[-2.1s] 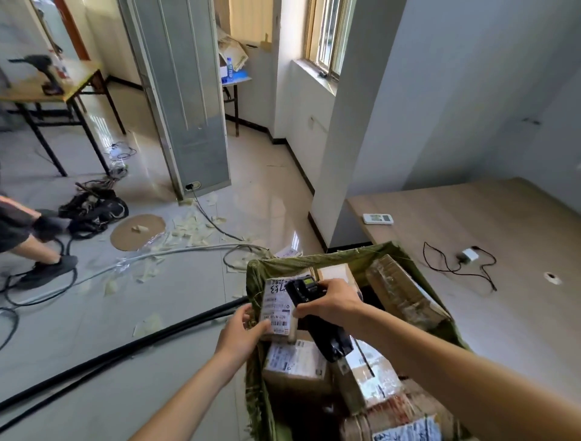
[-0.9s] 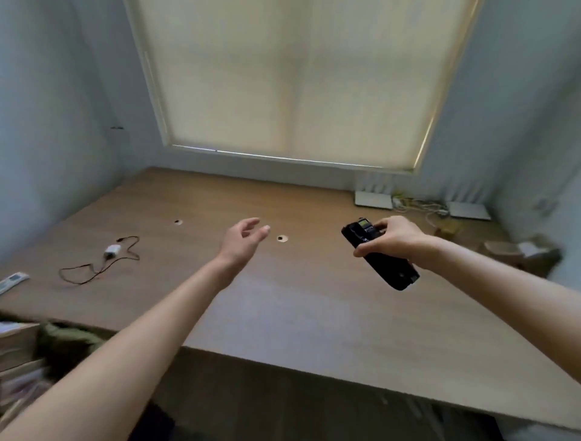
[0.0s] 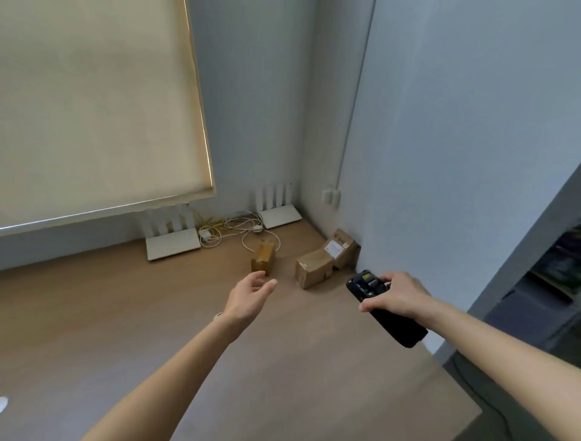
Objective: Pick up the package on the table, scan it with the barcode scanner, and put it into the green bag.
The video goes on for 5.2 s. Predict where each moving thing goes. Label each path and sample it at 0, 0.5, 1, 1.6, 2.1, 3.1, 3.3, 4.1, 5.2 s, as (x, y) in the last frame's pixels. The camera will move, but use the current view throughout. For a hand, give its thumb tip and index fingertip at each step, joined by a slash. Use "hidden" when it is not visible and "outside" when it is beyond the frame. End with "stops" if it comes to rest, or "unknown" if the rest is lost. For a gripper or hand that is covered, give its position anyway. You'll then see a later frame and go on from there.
black handheld barcode scanner: (387, 309) (361, 262) (335, 256) (336, 252) (334, 250) (321, 236) (319, 238) (170, 327) hidden
brown cardboard box with white and blue label: (314, 268) (314, 268) (312, 262) (312, 256) (295, 237) (222, 239) (219, 245) outside hidden
left hand: (275, 278)/(266, 271) (302, 250)/(291, 253) (307, 260)/(298, 263) (294, 251)/(291, 255) (279, 242)/(269, 228) (191, 231)/(181, 204) (187, 236)/(175, 209) outside unknown
right hand: (357, 310)/(368, 288) (343, 262)/(351, 255) (323, 257)/(328, 252) (324, 248)/(328, 243) (320, 250)/(320, 237) (305, 258)/(286, 225) (305, 261)/(284, 226) (126, 380)/(114, 317) unknown

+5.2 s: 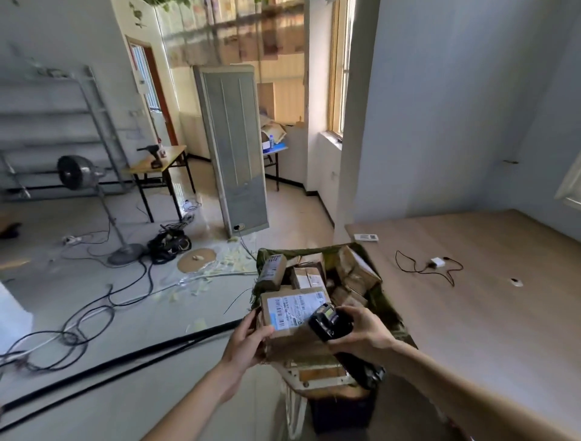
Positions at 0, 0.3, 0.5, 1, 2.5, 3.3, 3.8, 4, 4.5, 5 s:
black handheld barcode scanner: (346, 346) (320, 332) (314, 331) (312, 329) hidden hidden hidden hidden hidden hidden
brown cardboard box with white and blue label: (294, 322) (286, 297) (277, 296) (264, 293) hidden hidden hidden hidden hidden hidden
left hand: (272, 330)/(263, 310) (262, 311)/(259, 300) (257, 310)/(257, 299) (258, 302)/(258, 301) outside unknown
right hand: (328, 350)/(327, 319) (305, 334)/(309, 309) (296, 336)/(302, 310) (295, 328)/(306, 306) unknown

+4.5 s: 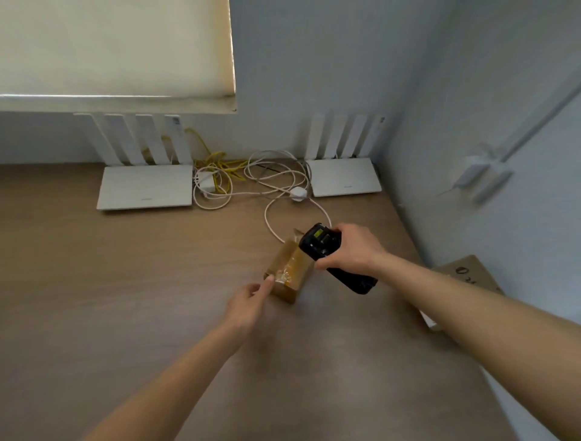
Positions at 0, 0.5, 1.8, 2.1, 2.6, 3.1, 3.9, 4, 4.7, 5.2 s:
black handheld barcode scanner: (338, 259) (340, 287) hidden hidden hidden hidden hidden hidden hidden hidden
small box wrapped in yellow tape: (290, 268) (292, 291) hidden hidden hidden hidden hidden hidden hidden hidden
right hand: (313, 266)/(325, 239) (317, 288)/(329, 258) unknown

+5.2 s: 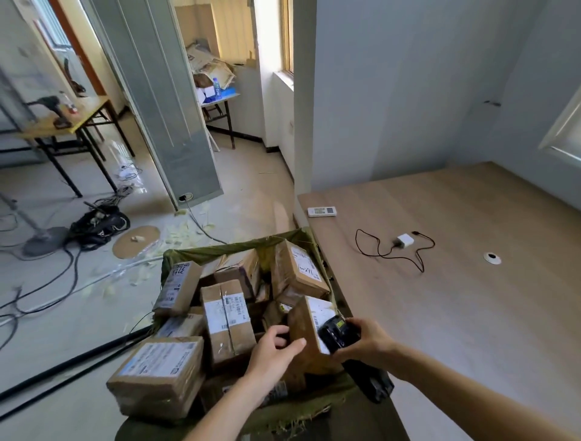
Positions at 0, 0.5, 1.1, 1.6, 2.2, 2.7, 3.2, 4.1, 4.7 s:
black handheld barcode scanner: (356, 359) (388, 374) hidden hidden hidden hidden hidden hidden hidden
left hand: (304, 337)/(291, 328) (303, 331)/(300, 316) outside unknown
right hand: (332, 361)/(337, 335) (356, 373)/(362, 333) outside unknown

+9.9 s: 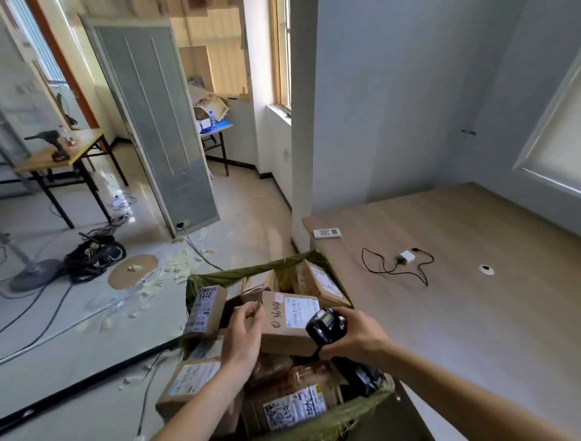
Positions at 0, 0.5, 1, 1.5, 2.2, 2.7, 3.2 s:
black handheld barcode scanner: (343, 351) (439, 319) hidden hidden hidden hidden outside
brown cardboard box marked 3644: (289, 322) (289, 336) hidden hidden hidden hidden hidden
left hand: (260, 307)/(256, 300) (324, 249)/(312, 233) outside unknown
right hand: (318, 353)/(323, 309) (403, 319)/(417, 281) unknown

